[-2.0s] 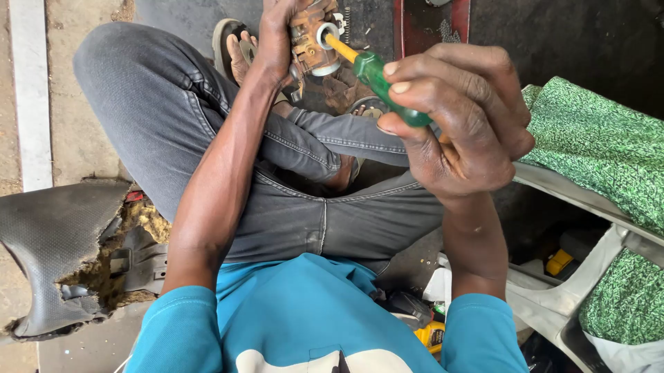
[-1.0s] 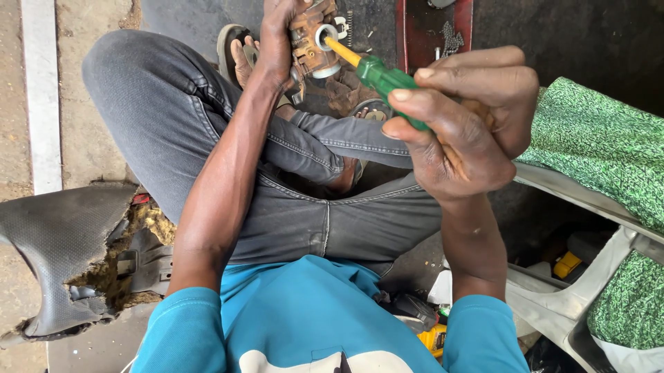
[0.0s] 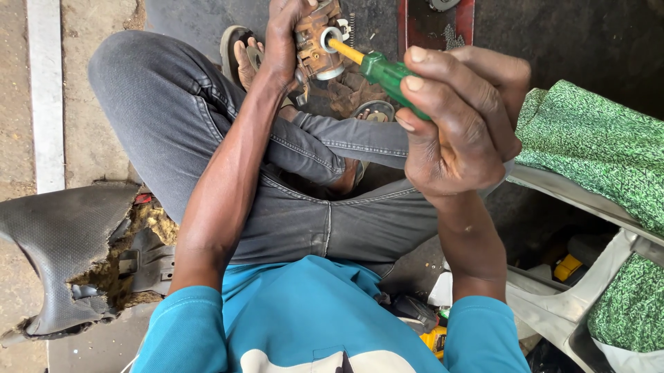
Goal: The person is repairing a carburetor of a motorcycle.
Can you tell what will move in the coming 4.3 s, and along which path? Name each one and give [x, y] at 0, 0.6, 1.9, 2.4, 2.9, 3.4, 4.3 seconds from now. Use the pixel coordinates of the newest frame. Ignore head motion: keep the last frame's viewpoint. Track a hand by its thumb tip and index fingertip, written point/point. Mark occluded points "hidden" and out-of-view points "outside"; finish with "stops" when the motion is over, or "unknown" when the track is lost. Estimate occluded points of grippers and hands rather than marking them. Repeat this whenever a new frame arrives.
green and yellow screwdriver: [378, 69] [396, 62] [384, 59] [376, 57] [372, 57] [377, 54] [371, 59]
rusty carburetor: [320, 47] [301, 47] [307, 43] stops
left hand: [302, 9]/[324, 7] outside/[300, 8] outside/[304, 5] outside/[314, 2] outside outside outside
right hand: [395, 110]/[406, 86] [372, 100]/[405, 78] [353, 109]/[380, 88] [356, 114]/[379, 65] [351, 106]/[375, 78] [367, 92]/[403, 73] [347, 106]/[371, 81]

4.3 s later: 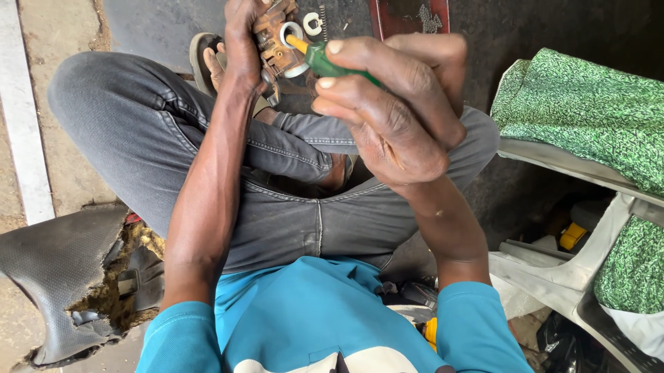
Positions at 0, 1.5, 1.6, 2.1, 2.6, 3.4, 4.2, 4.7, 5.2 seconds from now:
left hand: [257, 2]/[272, 2] [261, 5]/[276, 5] [262, 5]/[275, 5] [256, 9]/[270, 9] [259, 6]/[274, 5] [263, 8]/outside [263, 7]/outside stops
right hand: [306, 109]/[322, 81] [330, 83]/[338, 57] [317, 106]/[331, 65] [327, 75]/[347, 66] [312, 106]/[345, 66] [315, 108]/[336, 87] [314, 106]/[338, 88] [312, 104]/[335, 86] [299, 113]/[318, 93]

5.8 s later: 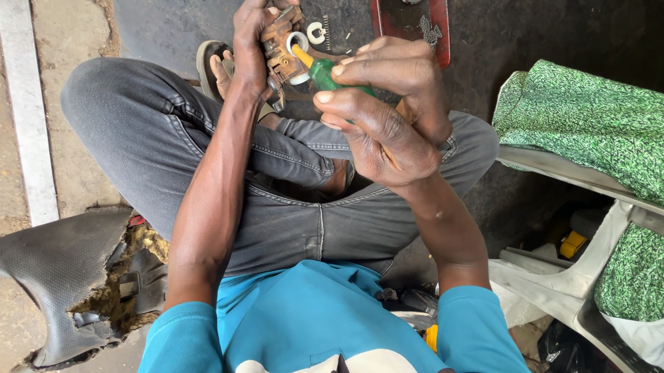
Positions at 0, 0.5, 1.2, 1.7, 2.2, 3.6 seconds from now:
green and yellow screwdriver: [324, 73] [322, 72] [327, 69] [311, 61] [336, 52] [259, 7]
rusty carburetor: [284, 54] [283, 53] [287, 55] [278, 48] [317, 54] [265, 16]
left hand: [271, 16]/[292, 4] [270, 14]/[291, 2] [274, 17]/[295, 5] [256, 7]/outside [309, 21]/[327, 13] outside
right hand: [314, 125]/[321, 99] [311, 113]/[318, 99] [313, 120]/[327, 92] [331, 85]/[329, 69] [346, 58]/[363, 43] [277, 20]/outside

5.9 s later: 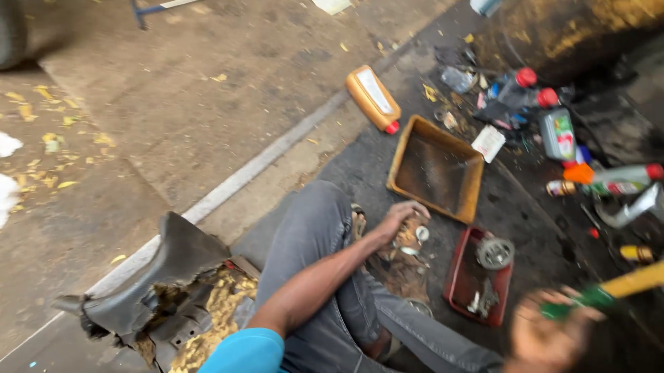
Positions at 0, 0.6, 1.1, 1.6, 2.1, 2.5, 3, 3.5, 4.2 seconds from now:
green and yellow screwdriver: [597, 295] [521, 277] [417, 281] [403, 279] [396, 281] stops
rusty carburetor: [409, 234] [415, 239] [412, 236] [415, 244] [415, 242] [414, 242] [418, 246] stops
metal coil spring: hidden hidden [443, 258] [443, 258] [443, 258] [441, 256] [468, 231] [460, 224] [453, 217]
dirty brown rag: [405, 274] [405, 274] [405, 274] [405, 274] [405, 274] [405, 274] [405, 274] [405, 274] [422, 279]
left hand: [414, 215]/[426, 217] [407, 210]/[421, 215] [405, 208]/[418, 211] [414, 220]/[426, 223] [413, 218]/[426, 221] [413, 218]/[424, 221] [422, 227]/[426, 234] [430, 220]/[436, 225] [424, 217]/[431, 218]
right hand: [588, 320]/[586, 311] [496, 280]/[497, 274] [396, 292]/[398, 293] [385, 298]/[389, 293] [431, 281]/[430, 278] [425, 277]/[430, 278] [457, 256]/[449, 252] [451, 249]/[438, 253] [436, 273]/[440, 274]

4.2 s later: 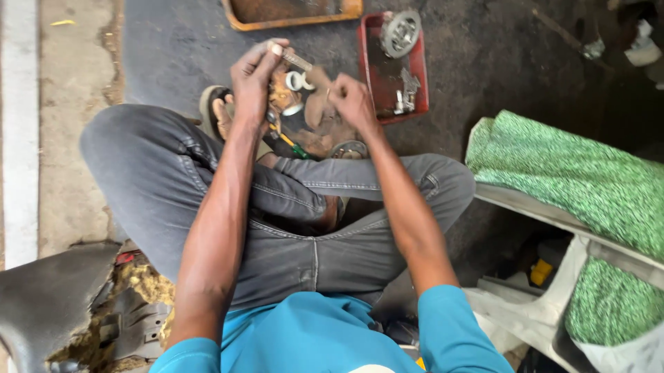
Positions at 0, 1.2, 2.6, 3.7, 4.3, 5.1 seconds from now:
metal coil spring: [297, 59] [316, 70] [320, 70] [317, 66] [314, 76] hidden
dirty brown rag: [322, 112] [416, 77] [323, 81] [322, 97] [319, 97] [289, 88]
left hand: [276, 49]/[284, 43] [275, 51]/[288, 52] [294, 63]/[302, 53] [294, 63]/[302, 71] [294, 64]/[306, 58] [300, 93]/[301, 83]
right hand: [332, 92]/[335, 90] [501, 59]/[500, 46] [340, 48]/[342, 50] [315, 67]/[313, 53] [320, 69]/[316, 64] [291, 85]/[284, 67]

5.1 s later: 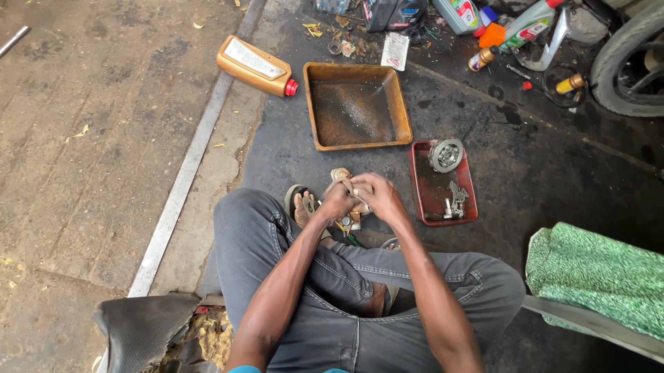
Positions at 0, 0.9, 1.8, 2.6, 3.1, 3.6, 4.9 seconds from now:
dirty brown rag: [353, 190] [376, 185] [365, 181] [374, 184] [366, 178] [372, 188] [366, 184]
right hand: [356, 191]/[353, 179] [384, 182]/[381, 178] [371, 179]/[370, 175] [379, 173]/[385, 172] [374, 185]/[374, 174] [369, 184]/[375, 182] [376, 175]/[377, 173]

